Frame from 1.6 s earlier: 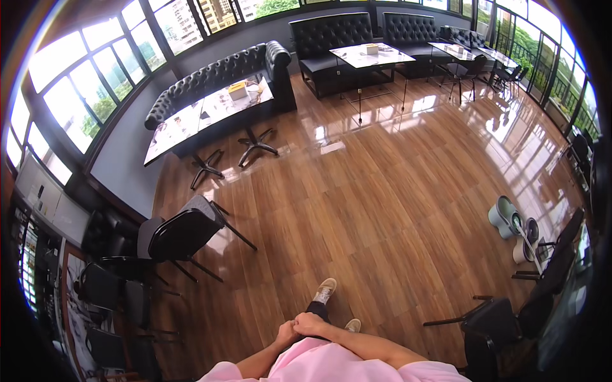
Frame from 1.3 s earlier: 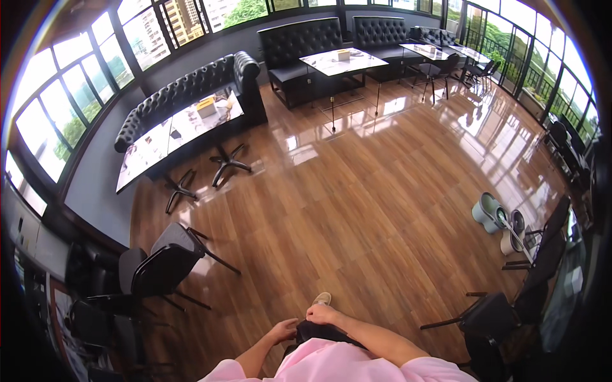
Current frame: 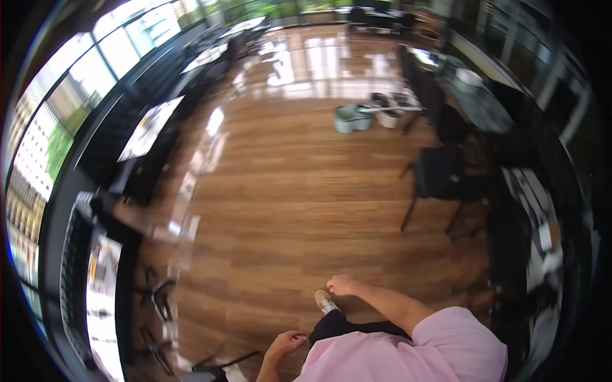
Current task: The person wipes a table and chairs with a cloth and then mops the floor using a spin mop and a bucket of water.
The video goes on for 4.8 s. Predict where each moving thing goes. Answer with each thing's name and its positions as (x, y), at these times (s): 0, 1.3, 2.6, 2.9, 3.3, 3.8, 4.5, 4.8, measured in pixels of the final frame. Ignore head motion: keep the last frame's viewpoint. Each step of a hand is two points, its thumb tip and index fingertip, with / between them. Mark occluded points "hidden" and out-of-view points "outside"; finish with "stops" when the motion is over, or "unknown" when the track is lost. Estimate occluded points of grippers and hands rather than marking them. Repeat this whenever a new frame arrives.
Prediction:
green cloth: hidden hidden (530, 361) (528, 343) (490, 333) (468, 256) (414, 164) (388, 138)
left hand: (305, 338)/(303, 336) (526, 339)/(530, 337) outside outside outside outside (299, 207)/(298, 207) (306, 181)/(307, 184)
right hand: (331, 291)/(330, 290) outside (540, 356)/(537, 352) (540, 338)/(534, 333) (500, 319)/(489, 320) (464, 247)/(457, 249) (416, 153)/(414, 156) (385, 125)/(384, 131)

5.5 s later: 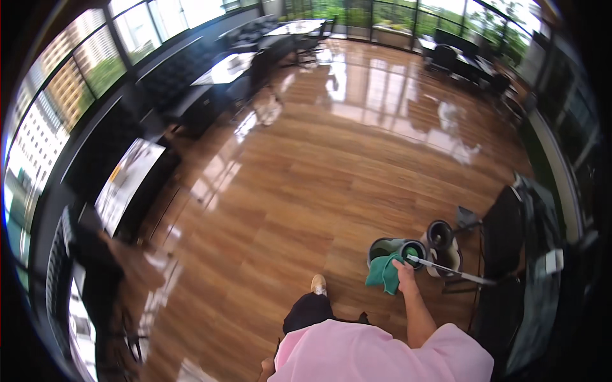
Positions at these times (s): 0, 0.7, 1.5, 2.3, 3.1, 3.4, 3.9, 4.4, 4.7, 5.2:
green cloth: (384, 272) (363, 235) (241, 344) outside outside hidden hidden hidden hidden hidden
left hand: (277, 359)/(276, 361) (274, 311)/(273, 307) outside outside unknown
right hand: (397, 262)/(395, 261) (364, 221)/(363, 224) (228, 335)/(229, 334) outside outside unknown

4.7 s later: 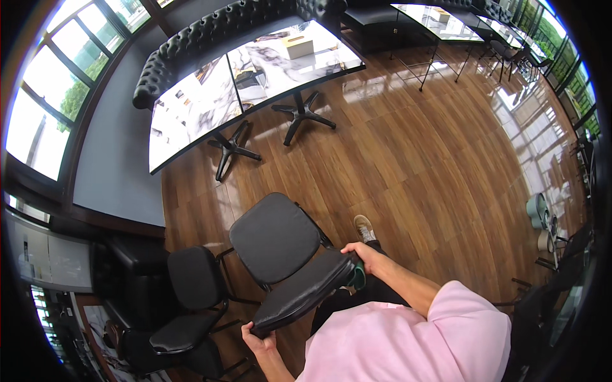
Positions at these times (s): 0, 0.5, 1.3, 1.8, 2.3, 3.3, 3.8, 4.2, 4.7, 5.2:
green cloth: (357, 277) (383, 195) (351, 116) (356, 118) (427, 215) (237, 262) (227, 329) (212, 322) (237, 278) (225, 230)
black padded chair: (287, 260) (304, 180) (308, 120) (304, 115) stops
black padded chair: (193, 299) (193, 299) (193, 299) (193, 299) (193, 299) (193, 299) (190, 308) (192, 287) (213, 257) (208, 211)
left hand: (247, 324)/(253, 318) (257, 211)/(263, 211) (263, 128)/(270, 129) (261, 148)/(265, 160) (285, 278)/(284, 277) (182, 365)/(181, 366) (162, 359)/(168, 352) (165, 342)/(170, 328) (180, 308)/(185, 304) (155, 245)/(163, 243)
right hand: (343, 251)/(340, 257) (373, 168)/(368, 173) (347, 99)/(346, 103) (363, 100)/(354, 112) (425, 203)/(428, 204) (228, 268)/(234, 261) (205, 327)/(224, 326) (203, 299)/(204, 302) (226, 250)/(227, 255) (226, 200)/(225, 207)

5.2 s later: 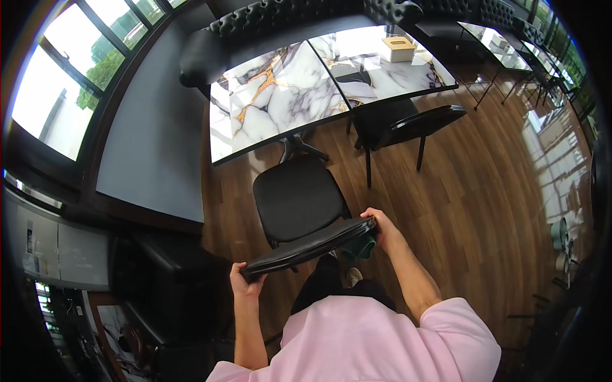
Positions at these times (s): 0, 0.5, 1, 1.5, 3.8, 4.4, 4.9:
green cloth: (359, 247) (323, 189) (338, 179) (421, 256) outside outside outside
black padded chair: (303, 218) (289, 173) (291, 172) (289, 164) (289, 164) hidden hidden
left hand: (242, 262)/(252, 259) (231, 194)/(238, 194) (230, 190)/(237, 191) (275, 270)/(276, 271) (386, 356)/(383, 354) (504, 348)/(504, 346) (473, 355)/(472, 355)
right hand: (363, 213)/(360, 220) (331, 160)/(327, 166) (342, 153)/(334, 166) (419, 249)/(423, 249) outside outside outside

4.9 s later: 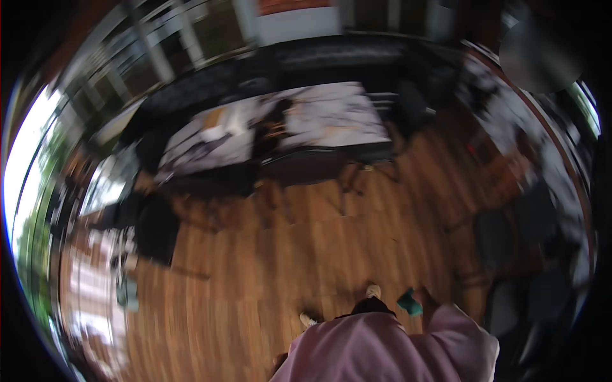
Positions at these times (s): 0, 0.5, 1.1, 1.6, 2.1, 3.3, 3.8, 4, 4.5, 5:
green cloth: (409, 303) (443, 283) (454, 176) (473, 154) (482, 129) (537, 136) (574, 147) (579, 149) hidden hidden
left hand: (290, 352)/(291, 353) (324, 292)/(324, 293) (442, 173)/(445, 179) (466, 151)/(466, 149) (473, 124)/(472, 121) (532, 128)/(530, 130) (556, 128)/(558, 132) (536, 126)/(536, 126) (500, 128)/(498, 130) (480, 137)/(477, 138)
right hand: (412, 293)/(412, 294) (446, 278)/(446, 275) (472, 179)/(469, 178) (486, 160)/(488, 161) (491, 131)/(493, 132) (547, 141)/(548, 144) (579, 145)/(580, 149) (585, 150)/(587, 154) (523, 127)/(525, 129) (492, 136)/(494, 136)

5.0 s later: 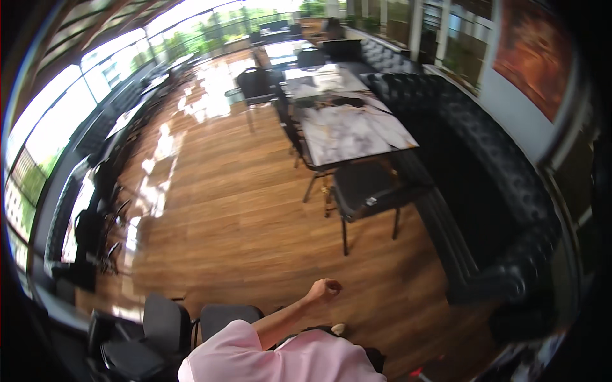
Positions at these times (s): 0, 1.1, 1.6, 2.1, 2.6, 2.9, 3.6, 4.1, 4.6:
left hand: (339, 291)/(341, 289) (269, 303)/(272, 303) (194, 233)/(194, 232) (192, 181)/(193, 183) (185, 145)/(186, 145) (187, 113)/(187, 113) (198, 106)/(198, 106) (203, 85)/(204, 86) (211, 82)/(211, 83)
right hand: (392, 369)/(392, 375) (282, 215)/(285, 217) (280, 187)/(282, 189) (252, 148)/(253, 148) (237, 121)/(238, 123) (234, 108)/(234, 110) (237, 82)/(238, 84) (250, 79)/(250, 80) (264, 79)/(265, 79)

